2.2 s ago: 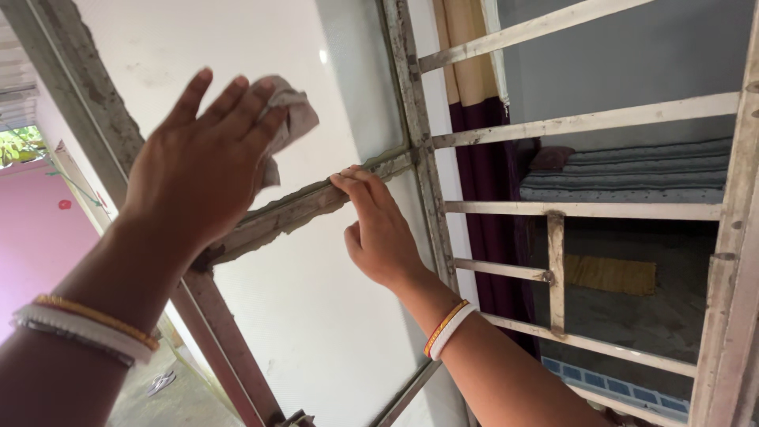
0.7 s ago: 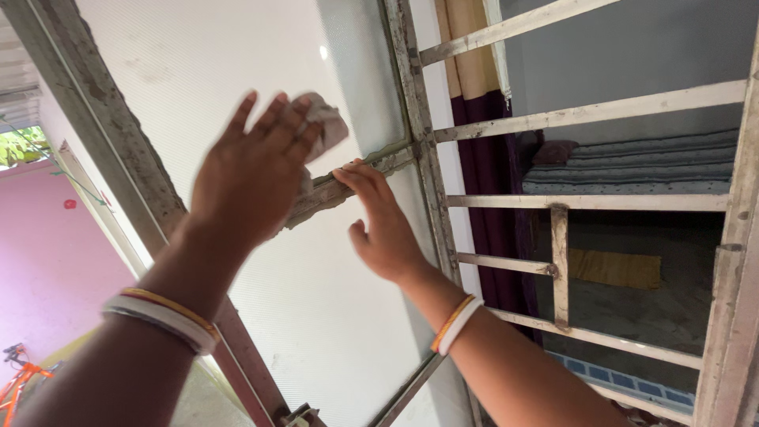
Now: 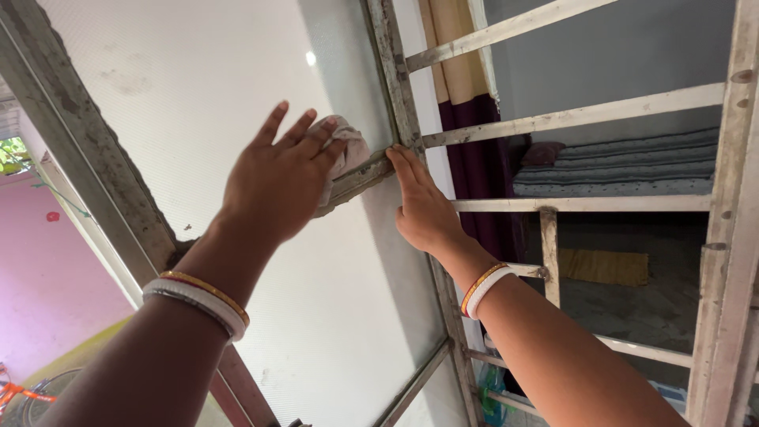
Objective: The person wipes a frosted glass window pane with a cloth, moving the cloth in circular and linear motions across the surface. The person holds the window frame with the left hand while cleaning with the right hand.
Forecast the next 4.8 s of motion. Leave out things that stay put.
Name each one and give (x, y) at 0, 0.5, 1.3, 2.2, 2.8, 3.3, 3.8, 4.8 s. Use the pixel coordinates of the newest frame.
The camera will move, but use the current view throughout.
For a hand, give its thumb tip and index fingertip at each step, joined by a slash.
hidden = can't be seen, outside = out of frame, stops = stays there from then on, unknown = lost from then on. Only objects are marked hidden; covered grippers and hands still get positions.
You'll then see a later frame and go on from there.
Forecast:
grey cleaning cloth: (342, 149) (350, 130) (375, 141) (363, 85) (399, 129) (397, 115) (395, 118) (388, 142)
left hand: (322, 175)/(337, 133) (334, 160)/(346, 128) (358, 158)/(373, 131) (349, 109)/(360, 70) (381, 140)/(395, 117) (377, 127)/(392, 104) (373, 133)/(384, 108) (372, 158)/(382, 133)
right hand: (411, 204)/(392, 149) (411, 203)/(396, 148) (414, 204)/(397, 150) (414, 204)/(397, 149) (422, 223)/(419, 166) (433, 226)/(420, 165) stops

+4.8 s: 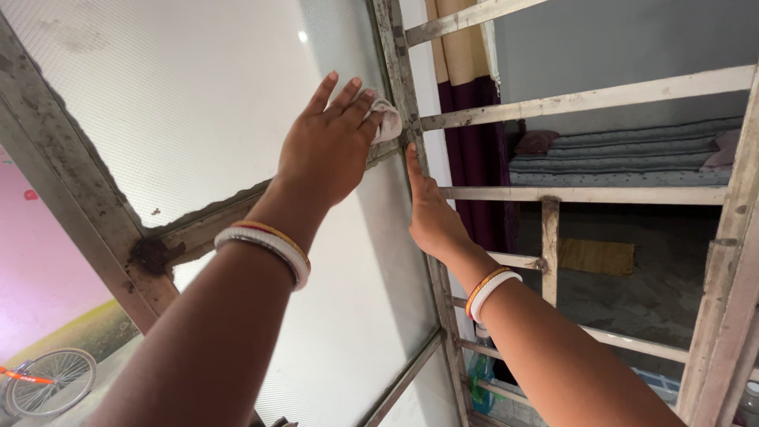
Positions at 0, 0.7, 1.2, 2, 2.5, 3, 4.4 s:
grey cleaning cloth: (382, 121) (360, 114) (346, 125) (314, 98) (292, 106) (158, 139) (161, 151)
left hand: (364, 138)/(376, 111) (332, 130)/(347, 102) (325, 144)/(340, 109) (294, 137)/(307, 86) (300, 173)/(291, 116) (119, 224)/(76, 199) (105, 207)/(120, 236)
right hand: (423, 218)/(414, 147) (427, 216)/(414, 147) (429, 213)/(416, 143) (425, 211)/(416, 148) (287, 151)/(286, 113) (169, 211)/(144, 158) (205, 219)/(144, 177)

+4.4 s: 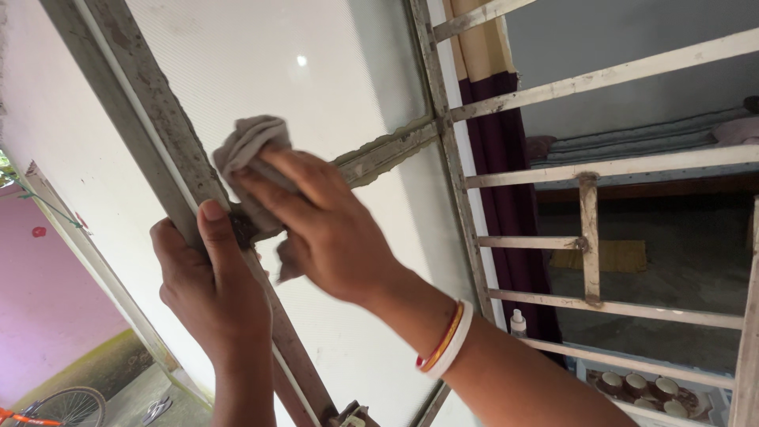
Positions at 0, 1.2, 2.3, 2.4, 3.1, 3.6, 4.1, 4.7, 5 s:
grey cleaning cloth: (253, 149) (256, 159) (266, 117) (230, 126) (275, 144) (328, 218) (323, 233) (307, 250) (345, 236)
left hand: (208, 202)/(211, 234) (199, 209)/(207, 240) (198, 209)/(207, 243) (198, 209)/(207, 243) (195, 207)/(204, 240) (203, 211)/(209, 240) (204, 215)/(211, 242) (250, 296)/(253, 309) (244, 301)/(250, 320)
right hand: (286, 215)/(242, 173) (289, 225)/(242, 183) (300, 175)/(252, 132) (280, 187)/(224, 149) (319, 195)/(269, 160) (349, 264)/(319, 222) (342, 278)/(314, 237) (328, 302)/(298, 274) (345, 288)/(329, 252)

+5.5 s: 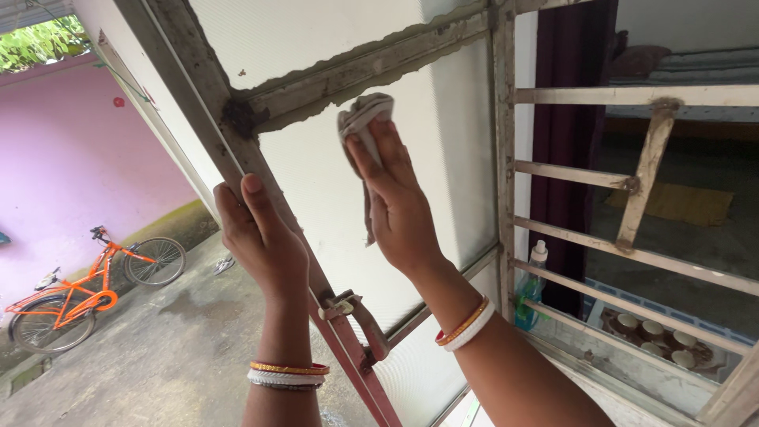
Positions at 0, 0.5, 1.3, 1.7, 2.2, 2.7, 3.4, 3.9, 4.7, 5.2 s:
grey cleaning cloth: (364, 123) (332, 149) (311, 164) (334, 198) (325, 183) (310, 156) (326, 182) (351, 195) (356, 158) (375, 166)
left hand: (248, 180)/(260, 209) (251, 184)/(264, 210) (279, 189)/(231, 162) (334, 242)/(341, 213) (323, 222)/(326, 193) (311, 185)/(309, 166) (324, 194)/(321, 195) (335, 205)/(343, 202) (343, 167)/(333, 161) (359, 185)/(356, 178)
right hand: (367, 175)/(342, 138) (353, 211)/(321, 171) (342, 196)/(305, 190) (357, 224)/(344, 221) (359, 203)/(341, 194) (346, 176)/(327, 169) (361, 196)/(343, 189) (374, 208)/(359, 201) (380, 168)/(366, 161) (397, 178)/(383, 168)

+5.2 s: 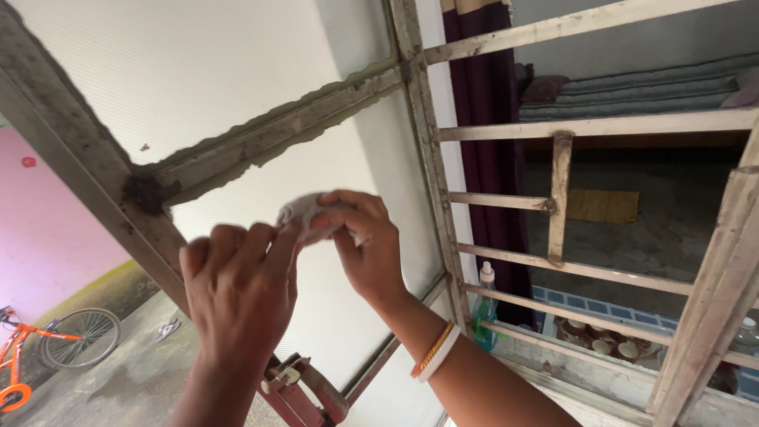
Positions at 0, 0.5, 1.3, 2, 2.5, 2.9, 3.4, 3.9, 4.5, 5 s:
grey cleaning cloth: (306, 218) (303, 168) (285, 190) (335, 152) (346, 133) (369, 123) (390, 118) (388, 132) (382, 141) (380, 161)
left hand: (291, 238)/(287, 232) (281, 188)/(276, 184) (241, 232)/(250, 219) (226, 235)/(257, 231) (226, 236)/(251, 236) (224, 243)/(255, 238) (225, 253)/(254, 248) (221, 269)/(250, 254) (215, 283)/(245, 272) (200, 272)/(179, 260)
right hand: (331, 226)/(315, 219) (334, 177)/(317, 170) (317, 204)/(283, 181) (354, 174)/(334, 144) (367, 162)/(350, 119) (381, 149)/(374, 104) (405, 148)/(386, 100) (402, 154)/(379, 111) (396, 174)/(376, 131) (393, 191)/(374, 151)

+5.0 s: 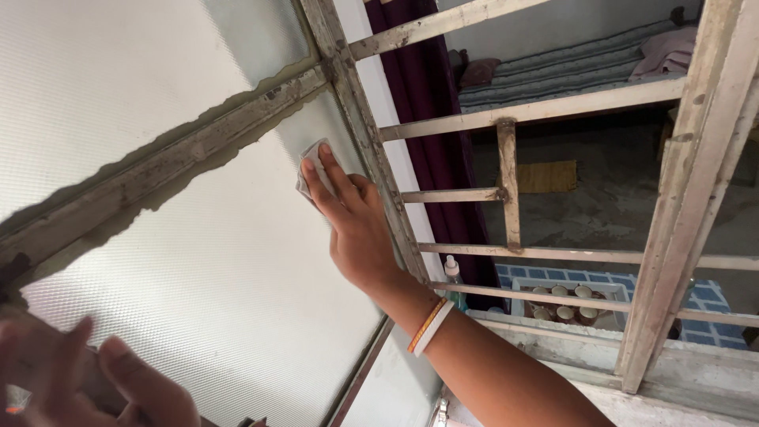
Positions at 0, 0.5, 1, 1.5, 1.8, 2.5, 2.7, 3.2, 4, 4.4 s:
grey cleaning cloth: (313, 172) (336, 147) (331, 158) (311, 179) (322, 167) (298, 191) (269, 210) (253, 232) (222, 260) (223, 261)
left hand: (107, 343)/(75, 335) (102, 318)/(8, 337) (112, 332)/(16, 342) (111, 315)/(25, 336) (119, 316)/(39, 320) (107, 317)/(31, 334) (108, 329)/(22, 337) (111, 316)/(24, 335) (259, 329)/(231, 278) (201, 314)/(224, 255)
right hand: (334, 202)/(302, 164) (341, 176)/(321, 132) (348, 188)/(320, 143) (329, 209)/(299, 174) (321, 197)/(314, 151) (301, 227)/(287, 185) (289, 238)/(260, 205) (273, 272)/(246, 232) (249, 318)/(249, 247) (346, 354)/(331, 323)

